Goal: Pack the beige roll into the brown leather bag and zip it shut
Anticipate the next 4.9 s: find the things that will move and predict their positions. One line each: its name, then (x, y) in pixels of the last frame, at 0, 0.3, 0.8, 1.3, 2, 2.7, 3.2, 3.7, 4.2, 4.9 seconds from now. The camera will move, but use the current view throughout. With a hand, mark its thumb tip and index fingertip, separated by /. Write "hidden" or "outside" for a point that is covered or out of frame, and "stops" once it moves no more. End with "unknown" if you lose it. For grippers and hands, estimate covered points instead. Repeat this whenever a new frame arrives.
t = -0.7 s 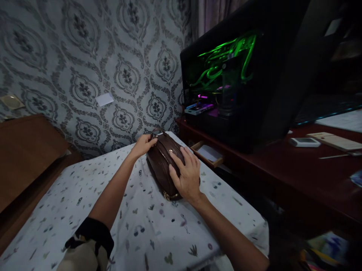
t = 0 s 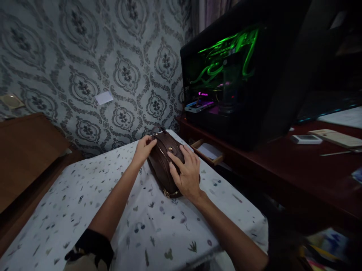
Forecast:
left hand: (157, 141)/(154, 143) (154, 148)/(155, 141) (158, 143)/(157, 143) (155, 141)/(152, 147) (166, 128)/(163, 132) (171, 132)/(168, 137) (161, 140)/(154, 144) (160, 144)/(156, 149) (165, 147)/(160, 150) (175, 134)/(172, 139)
right hand: (172, 162)/(168, 153) (171, 163)/(168, 153) (171, 162)/(168, 154) (172, 163)/(168, 154) (173, 165)/(169, 156) (172, 166)/(174, 154) (173, 166)/(173, 154) (175, 165)/(173, 155) (179, 167)/(180, 155) (186, 165)/(181, 160)

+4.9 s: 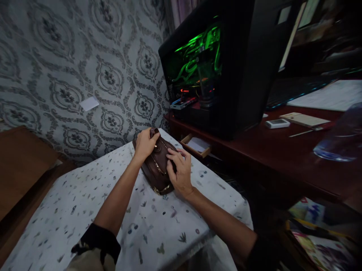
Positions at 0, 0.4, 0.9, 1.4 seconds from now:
left hand: (158, 133)/(156, 138) (162, 137)/(159, 142) (162, 139)/(159, 144) (164, 144)/(162, 148)
right hand: (170, 161)/(164, 157) (169, 162)/(162, 155) (172, 156)/(176, 146) (167, 158)/(173, 145)

